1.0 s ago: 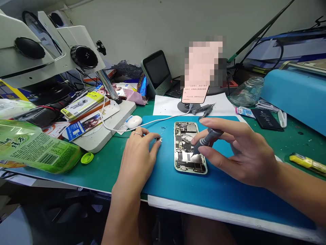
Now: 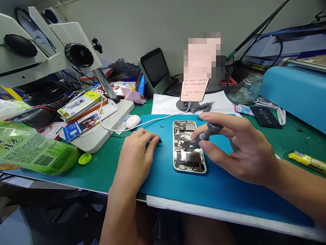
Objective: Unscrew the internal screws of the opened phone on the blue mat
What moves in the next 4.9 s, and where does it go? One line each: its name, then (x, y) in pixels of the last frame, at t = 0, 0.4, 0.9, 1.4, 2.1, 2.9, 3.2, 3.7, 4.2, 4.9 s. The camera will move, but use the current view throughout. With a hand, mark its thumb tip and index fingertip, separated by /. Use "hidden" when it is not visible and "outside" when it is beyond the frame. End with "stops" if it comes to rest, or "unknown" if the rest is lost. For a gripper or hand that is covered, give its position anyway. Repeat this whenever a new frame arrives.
dark grey precision screwdriver: (205, 136) (216, 147) hidden hidden hidden hidden hidden hidden hidden hidden
small silver metal cover plate: (159, 141) (180, 142) (186, 146) (188, 144) (180, 144) (182, 148) (180, 150) (176, 153) stops
left hand: (156, 136)/(160, 143) (178, 144)/(183, 141) (181, 146)/(193, 140) (186, 148)/(190, 151) (182, 144)/(185, 155) (174, 140)/(180, 151) (164, 141)/(168, 146) (166, 147)/(170, 154) stops
right hand: (202, 142)/(200, 117) (200, 152)/(190, 142) (193, 154)/(190, 156) (196, 144)/(193, 148) (194, 151)/(181, 147) (191, 153)/(183, 148) (187, 152)/(183, 151) (183, 155)/(180, 155) (181, 155)/(178, 155) (181, 155)/(177, 154)

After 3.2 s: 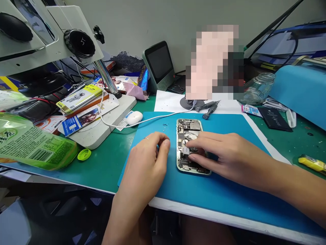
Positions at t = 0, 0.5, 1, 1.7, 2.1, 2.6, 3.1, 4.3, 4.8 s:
left hand: (168, 140)/(172, 145) (170, 146)/(173, 153) (170, 145)/(173, 153) (170, 145)/(173, 152) (170, 145)/(173, 152) (170, 145)/(173, 152) (170, 145)/(173, 152) (175, 150)/(174, 153) (175, 150)/(174, 153)
right hand: (192, 152)/(187, 151) (187, 155)/(184, 154) (186, 155)/(182, 154) (185, 156)/(181, 154) (185, 155)/(180, 154) (186, 154)/(179, 152) (186, 152)/(178, 150) (188, 151)/(182, 152) (221, 119)/(222, 119)

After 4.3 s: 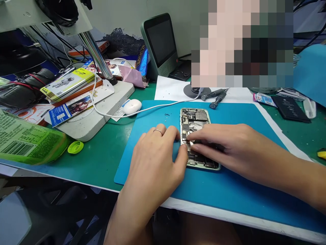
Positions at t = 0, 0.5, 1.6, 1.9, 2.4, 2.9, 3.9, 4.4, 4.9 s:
dark grey precision screwdriver: hidden (257, 115) (217, 148) (216, 149) (260, 102) (253, 105) (242, 98) (262, 79) (239, 103)
right hand: (195, 144)/(188, 145) (242, 106)/(248, 104) (204, 147)/(197, 152) (203, 147)/(196, 153) (256, 88)/(253, 110) (244, 94)/(224, 96) (230, 103)/(220, 85) (249, 88)/(245, 66) (243, 100)/(225, 100)

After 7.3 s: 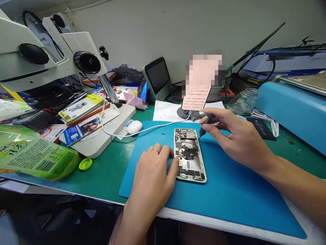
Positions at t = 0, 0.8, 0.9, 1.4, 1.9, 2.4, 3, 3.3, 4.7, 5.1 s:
dark grey precision screwdriver: (206, 124) (160, 123) (157, 124) (161, 124) (199, 130) (193, 138) (192, 139) (192, 138) stops
left hand: (173, 157)/(173, 162) (165, 153)/(171, 161) (165, 153)/(172, 161) (167, 153)/(171, 161) (180, 155)/(182, 146) (184, 158)/(189, 153) (184, 158)/(185, 163) stops
right hand: (204, 126)/(198, 111) (171, 128)/(178, 116) (168, 127)/(176, 116) (172, 127)/(180, 116) (202, 123)/(211, 113) (199, 130)/(206, 119) (199, 131)/(206, 118) (200, 134)/(211, 117) (202, 136)/(213, 117) (202, 136)/(213, 116)

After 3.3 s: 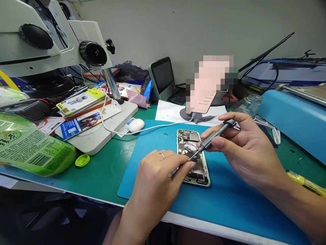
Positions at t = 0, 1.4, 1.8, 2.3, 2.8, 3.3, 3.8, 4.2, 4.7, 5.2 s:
dark grey precision screwdriver: (211, 139) (214, 139) (216, 139) (214, 139) (217, 141) (208, 153) (205, 156) (203, 161) (199, 162) (204, 162)
left hand: (189, 161)/(190, 167) (187, 163)/(192, 164) (187, 161)/(191, 165) (187, 162)/(191, 168) (172, 155)/(178, 154) (176, 158)/(173, 158) (176, 158)/(173, 159) (176, 157)/(173, 159) (174, 156)/(177, 162) (173, 162)/(190, 165)
right hand: (209, 136)/(220, 120) (211, 138)/(224, 119) (211, 138)/(223, 118) (211, 139)/(222, 118) (210, 145)/(226, 121) (200, 158)/(207, 139) (198, 164)/(198, 143) (197, 170)/(193, 150) (205, 171)/(198, 147) (208, 168)/(200, 148)

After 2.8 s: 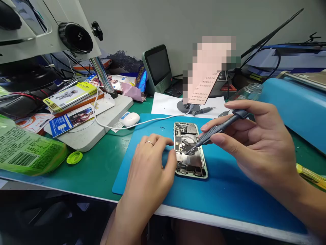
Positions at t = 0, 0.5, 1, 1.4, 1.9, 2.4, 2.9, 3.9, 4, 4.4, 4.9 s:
dark grey precision screwdriver: (216, 131) (207, 144) (203, 148) (201, 153) (196, 155) (201, 154) (202, 154) (201, 153) stops
left hand: (169, 149)/(175, 147) (173, 151)/(170, 151) (173, 151)/(170, 153) (173, 150)/(170, 152) (171, 150)/(174, 156) (170, 156)/(187, 157) (169, 160)/(180, 170) (169, 160)/(183, 167) stops
right hand: (208, 135)/(227, 109) (198, 151)/(205, 129) (195, 156)/(195, 134) (195, 163)/(190, 142) (203, 164)/(195, 138) (206, 160)/(197, 139) (206, 159)/(198, 136) (207, 160)/(195, 140) (206, 160)/(194, 140) (209, 160)/(196, 141) (208, 158)/(194, 139)

